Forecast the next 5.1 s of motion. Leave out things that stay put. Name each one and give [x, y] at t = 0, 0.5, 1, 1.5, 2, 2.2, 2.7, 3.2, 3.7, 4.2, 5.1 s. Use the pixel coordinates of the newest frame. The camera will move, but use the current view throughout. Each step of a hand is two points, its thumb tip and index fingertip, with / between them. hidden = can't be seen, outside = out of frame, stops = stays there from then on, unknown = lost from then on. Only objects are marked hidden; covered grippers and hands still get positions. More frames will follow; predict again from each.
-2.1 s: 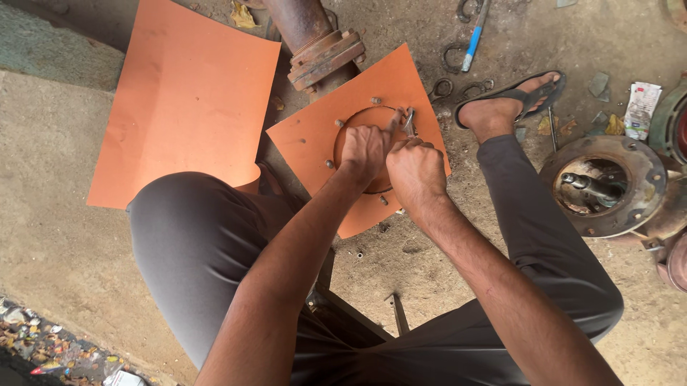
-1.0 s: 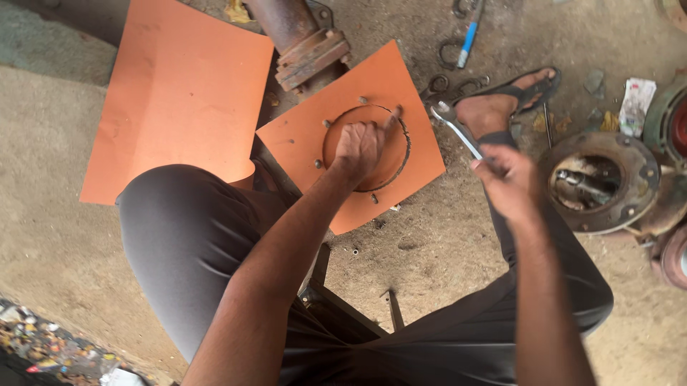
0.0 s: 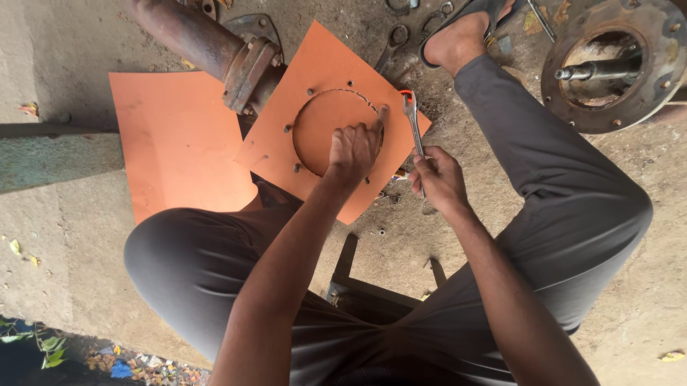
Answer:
left hand: [367, 142]/[381, 103] [369, 145]/[383, 103] [370, 147]/[383, 101] [366, 138]/[388, 102] [367, 149]/[379, 108] [371, 143]/[381, 104] [366, 143]/[378, 104] [366, 146]/[377, 104] [369, 139]/[377, 99] [366, 147]/[374, 108] [382, 133]/[373, 90]
right hand: [416, 157]/[412, 156] [420, 159]/[416, 155] [418, 158]/[414, 155] [417, 158]/[413, 156] [419, 157]/[416, 154] [418, 157]/[414, 156] [411, 163]/[407, 162] [409, 166]/[405, 157] [414, 162]/[410, 157] [417, 156]/[416, 150] [417, 156]/[413, 139]

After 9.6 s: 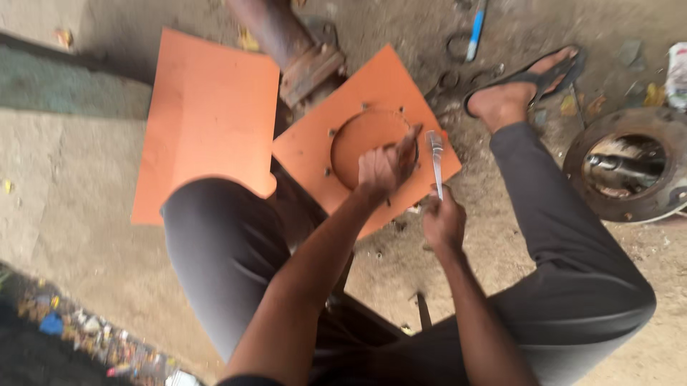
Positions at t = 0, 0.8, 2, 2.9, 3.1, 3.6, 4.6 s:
right hand: [434, 195]/[433, 185] [428, 191]/[429, 188] [428, 184]/[429, 184] [426, 188]/[426, 192] [423, 186]/[426, 184] [422, 184]/[424, 192] [436, 195]/[436, 180]

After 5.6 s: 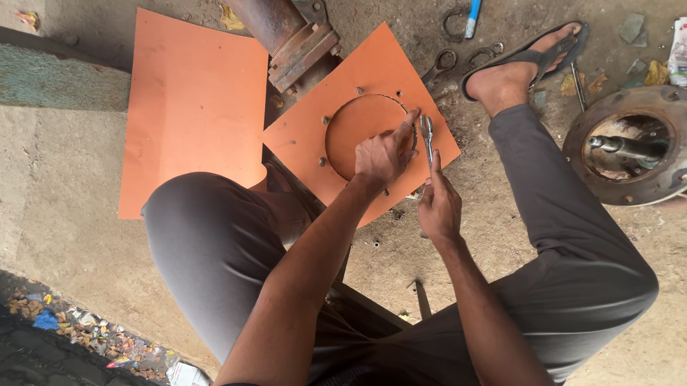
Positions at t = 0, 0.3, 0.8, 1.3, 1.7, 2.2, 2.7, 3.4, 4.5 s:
silver open-ended wrench: [432, 159] [442, 152] [435, 154] [431, 159] [433, 155] [469, 161] [452, 160] [461, 161] [453, 163]
right hand: [432, 189]/[441, 149] [437, 182]/[449, 150] [435, 188]/[441, 150] [432, 190]/[439, 151] [434, 191]/[437, 153] [471, 175]/[474, 153] [456, 174]/[452, 154] [460, 172]/[459, 162] [452, 174]/[451, 152]

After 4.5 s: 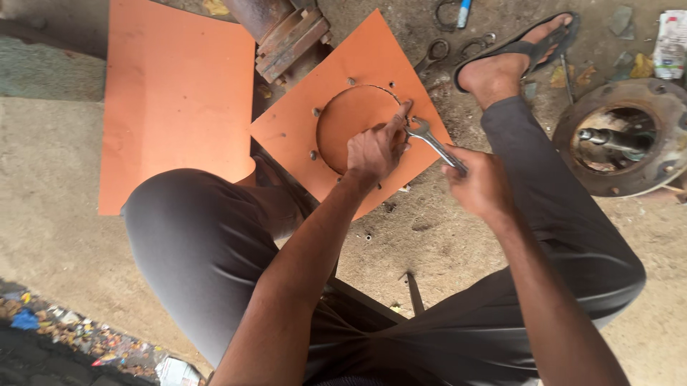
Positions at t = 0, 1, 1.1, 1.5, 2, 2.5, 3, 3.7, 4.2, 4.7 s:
silver open-ended wrench: [445, 154] [435, 188] [436, 192] [430, 193] [436, 193] [436, 192] [431, 190] [438, 189] [430, 188] [432, 190]
left hand: [407, 149]/[406, 101] [405, 159]/[404, 99] [406, 160]/[404, 99] [400, 166]/[400, 101] [399, 162]/[400, 100] stops
right hand: [445, 166]/[444, 143] [429, 198]/[420, 195] [429, 201]/[419, 197] [423, 204]/[414, 203] [430, 206]/[422, 203] [429, 203]/[422, 202] [424, 203]/[418, 199] [431, 203]/[424, 200] [422, 199]/[417, 204] [424, 202]/[418, 203]

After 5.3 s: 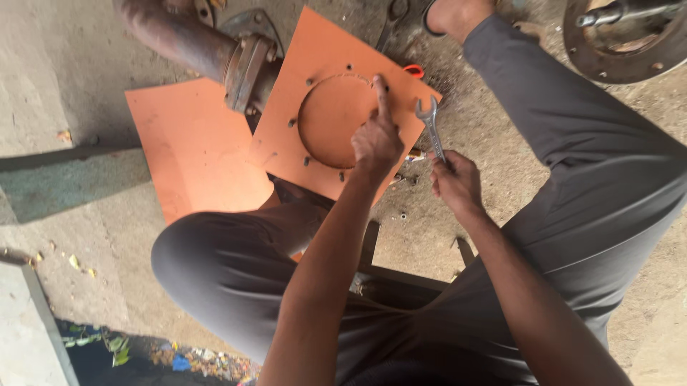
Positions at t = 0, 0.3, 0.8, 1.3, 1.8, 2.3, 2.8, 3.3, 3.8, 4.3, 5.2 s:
silver open-ended wrench: [436, 144] [436, 144] [438, 143] [439, 143] [437, 142] [437, 143] [432, 149] [426, 164] [419, 161] [418, 157] [421, 151]
left hand: [395, 133]/[371, 78] [399, 131]/[375, 80] [397, 129]/[382, 78] [395, 130]/[389, 83] [397, 128]/[385, 78] [394, 129]/[386, 79] [394, 130]/[385, 78] [393, 125]/[386, 72] [394, 125]/[382, 106] [389, 131]/[390, 124] [386, 128]/[387, 123]
right hand: [433, 160]/[428, 160] [432, 160]/[426, 161] [435, 159]/[428, 158] [436, 159]/[431, 160] [435, 160]/[429, 158] [436, 159]/[429, 158] [429, 166]/[423, 166] [429, 178]/[430, 176] [417, 179]/[418, 176] [416, 175]/[416, 167] [421, 172]/[420, 163]

